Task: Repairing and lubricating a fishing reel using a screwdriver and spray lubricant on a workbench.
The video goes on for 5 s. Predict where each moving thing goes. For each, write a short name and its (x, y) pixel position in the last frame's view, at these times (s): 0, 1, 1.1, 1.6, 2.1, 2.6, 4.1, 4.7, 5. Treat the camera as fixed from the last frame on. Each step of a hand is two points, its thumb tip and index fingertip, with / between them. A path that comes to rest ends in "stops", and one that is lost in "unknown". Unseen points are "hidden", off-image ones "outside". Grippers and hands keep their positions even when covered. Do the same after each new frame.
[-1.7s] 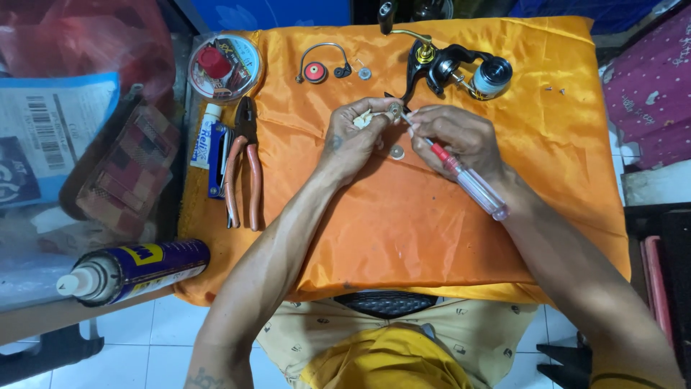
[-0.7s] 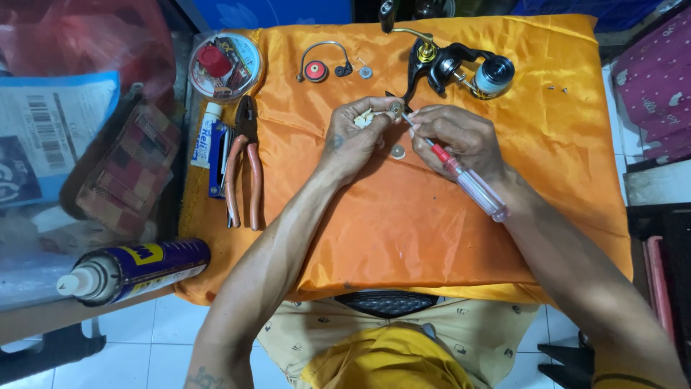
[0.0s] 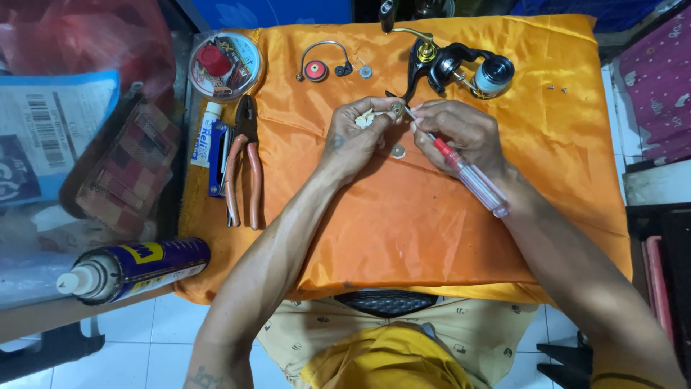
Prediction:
screwdriver with clear and red handle: (458, 163) (455, 169) (455, 165) (454, 171) (452, 172) (454, 168) (450, 173) (454, 168) (450, 175)
right hand: (412, 133)/(418, 132) (410, 137)/(418, 138) (411, 134)/(418, 134) (410, 140)/(417, 140) (409, 140)/(416, 141) (410, 136)/(417, 134) (406, 142)/(415, 145) (408, 138)/(416, 138) (404, 145)/(414, 145)

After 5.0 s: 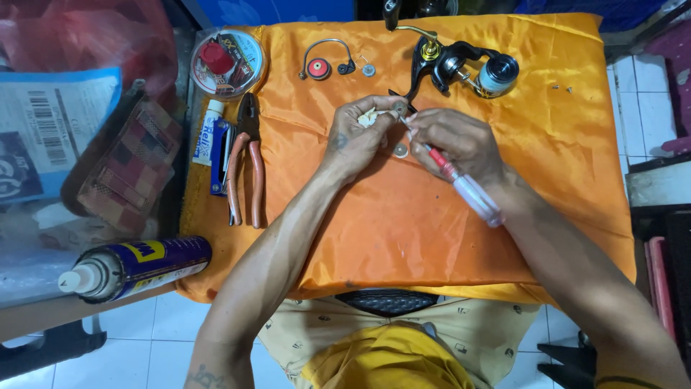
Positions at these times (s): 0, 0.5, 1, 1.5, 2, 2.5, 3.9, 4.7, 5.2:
screwdriver with clear and red handle: (452, 174) (460, 163) (437, 172) (491, 158) (475, 160) (473, 158) (464, 164) (467, 164) (460, 170)
small round metal reel part: (399, 108) (399, 107) (390, 91) (396, 98) (403, 105) (404, 107) stops
left hand: (402, 111)/(410, 98) (396, 112)/(402, 100) (392, 95)/(399, 87) (394, 103)/(401, 84) (401, 105)/(408, 95) (403, 109)/(411, 97) (404, 117)/(411, 105) stops
right hand: (407, 144)/(417, 144) (418, 129)/(425, 128) (403, 129)/(402, 126) (449, 113)/(426, 99) (417, 121)/(416, 114) (415, 131)/(419, 120) (415, 132)/(423, 131) (415, 132)/(424, 131) (415, 137)/(424, 138)

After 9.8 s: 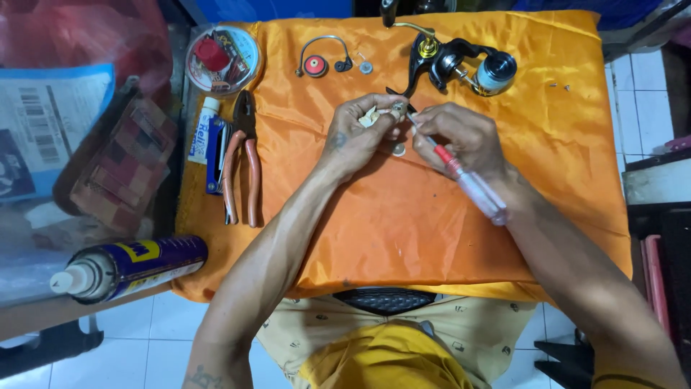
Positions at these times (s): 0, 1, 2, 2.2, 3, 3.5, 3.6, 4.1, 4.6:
screwdriver with clear and red handle: (457, 171) (462, 163) (456, 169) (456, 169) (456, 169) (463, 160) (460, 163) (463, 163) (464, 157)

